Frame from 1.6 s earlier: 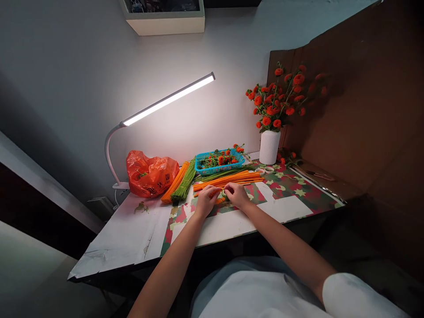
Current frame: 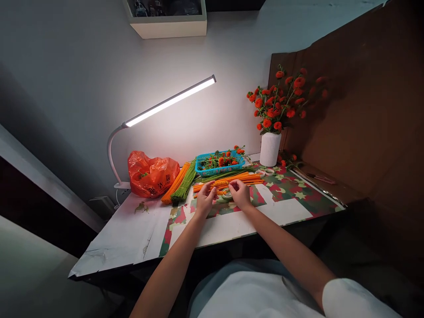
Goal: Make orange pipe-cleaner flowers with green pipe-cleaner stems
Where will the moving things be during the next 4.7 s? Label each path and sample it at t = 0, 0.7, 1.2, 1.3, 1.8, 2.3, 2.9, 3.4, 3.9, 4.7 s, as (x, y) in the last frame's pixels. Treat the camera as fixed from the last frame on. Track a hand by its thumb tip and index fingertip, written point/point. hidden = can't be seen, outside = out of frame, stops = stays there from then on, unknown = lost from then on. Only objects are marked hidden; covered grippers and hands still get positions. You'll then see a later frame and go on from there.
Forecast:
orange pipe-cleaner flower with green stem: (223, 191) (223, 190) (222, 191) (222, 191) (222, 193) (221, 201) (221, 202) (220, 201) (219, 201) (223, 189)
left hand: (216, 187)/(215, 181) (218, 193)/(219, 189) (216, 189)/(216, 183) (216, 189)/(217, 185) (218, 193)/(219, 186) (221, 194)/(225, 192) (222, 195)/(225, 189) (221, 192)/(222, 192) (221, 193)/(221, 193) (218, 188)/(217, 183)
right hand: (230, 184)/(229, 186) (230, 188)/(228, 189) (227, 187)/(228, 187) (228, 187)/(228, 187) (230, 189)/(227, 189) (226, 193)/(223, 193) (226, 192)/(223, 193) (224, 193)/(222, 195) (224, 193)/(223, 194) (231, 184)/(230, 186)

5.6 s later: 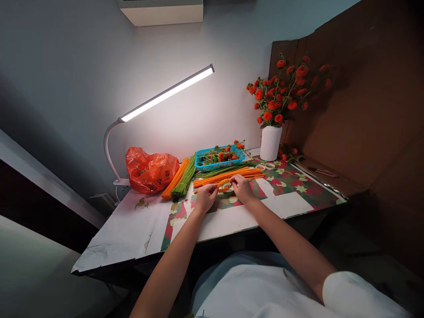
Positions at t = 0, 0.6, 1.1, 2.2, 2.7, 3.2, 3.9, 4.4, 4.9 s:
orange pipe-cleaner flower with green stem: (223, 187) (223, 188) (224, 192) (221, 185) (213, 185) (213, 182) (215, 203) (216, 201) (215, 194)
left hand: (219, 189)/(220, 187) (218, 185)/(219, 180) (219, 190)/(222, 188) (215, 185)/(214, 188) (206, 180)/(206, 184) (193, 177)/(196, 180) (224, 191)/(226, 200) (223, 190)/(222, 200) (220, 189)/(222, 192)
right hand: (234, 182)/(230, 184) (230, 183)/(229, 184) (232, 187)/(228, 189) (230, 182)/(230, 183) (225, 185)/(227, 193) (229, 182)/(232, 191) (223, 191)/(229, 198) (232, 176)/(235, 183) (231, 176)/(231, 181)

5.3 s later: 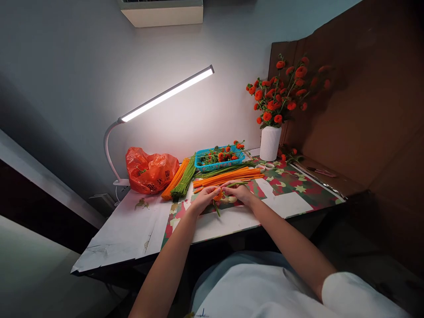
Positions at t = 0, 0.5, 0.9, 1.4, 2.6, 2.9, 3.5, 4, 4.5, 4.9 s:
left hand: (221, 189)/(224, 193) (223, 192)/(223, 195) (221, 188)/(222, 190) (220, 188)/(221, 188) (224, 193)/(218, 190) (223, 196)/(217, 191) (221, 197)/(217, 194) (220, 190)/(219, 192) (220, 195)/(221, 193) (218, 198)/(222, 197)

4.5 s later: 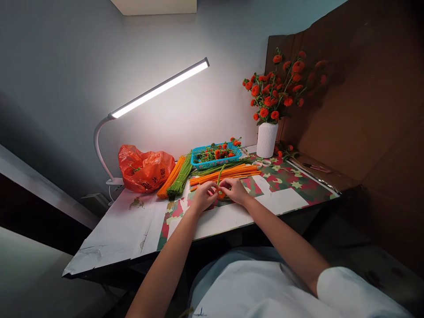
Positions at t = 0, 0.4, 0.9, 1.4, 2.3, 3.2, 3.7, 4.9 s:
left hand: (216, 193)/(218, 190) (215, 196)/(219, 194) (221, 190)/(218, 193) (221, 191)/(214, 190) (218, 194)/(215, 190) (220, 184)/(221, 186) (223, 183)/(222, 186) (219, 183)/(219, 183)
right hand: (220, 188)/(219, 189) (220, 190)/(218, 191) (220, 189)/(219, 190) (220, 190)/(219, 191) (222, 191)/(219, 192) (220, 182)/(220, 184) (223, 176)/(223, 180) (221, 180)/(222, 179)

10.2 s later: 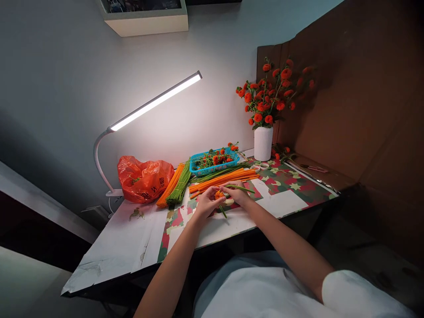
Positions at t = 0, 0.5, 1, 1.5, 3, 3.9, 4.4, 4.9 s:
orange pipe-cleaner flower with green stem: (219, 194) (215, 193) (217, 191) (216, 191) (217, 192) (217, 192) (214, 190) (207, 187)
left hand: (226, 197)/(222, 191) (214, 187)/(215, 188) (217, 189)/(217, 188) (218, 191)/(217, 192) (219, 191)/(218, 194) (219, 192)/(217, 194) (213, 187)/(212, 189) (201, 182)/(201, 185)
right hand: (220, 188)/(220, 189) (216, 196)/(217, 192) (218, 191)/(218, 190) (218, 192)/(219, 193) (217, 191)/(216, 191) (217, 192)/(216, 191) (218, 191)/(217, 191) (215, 191)/(219, 199)

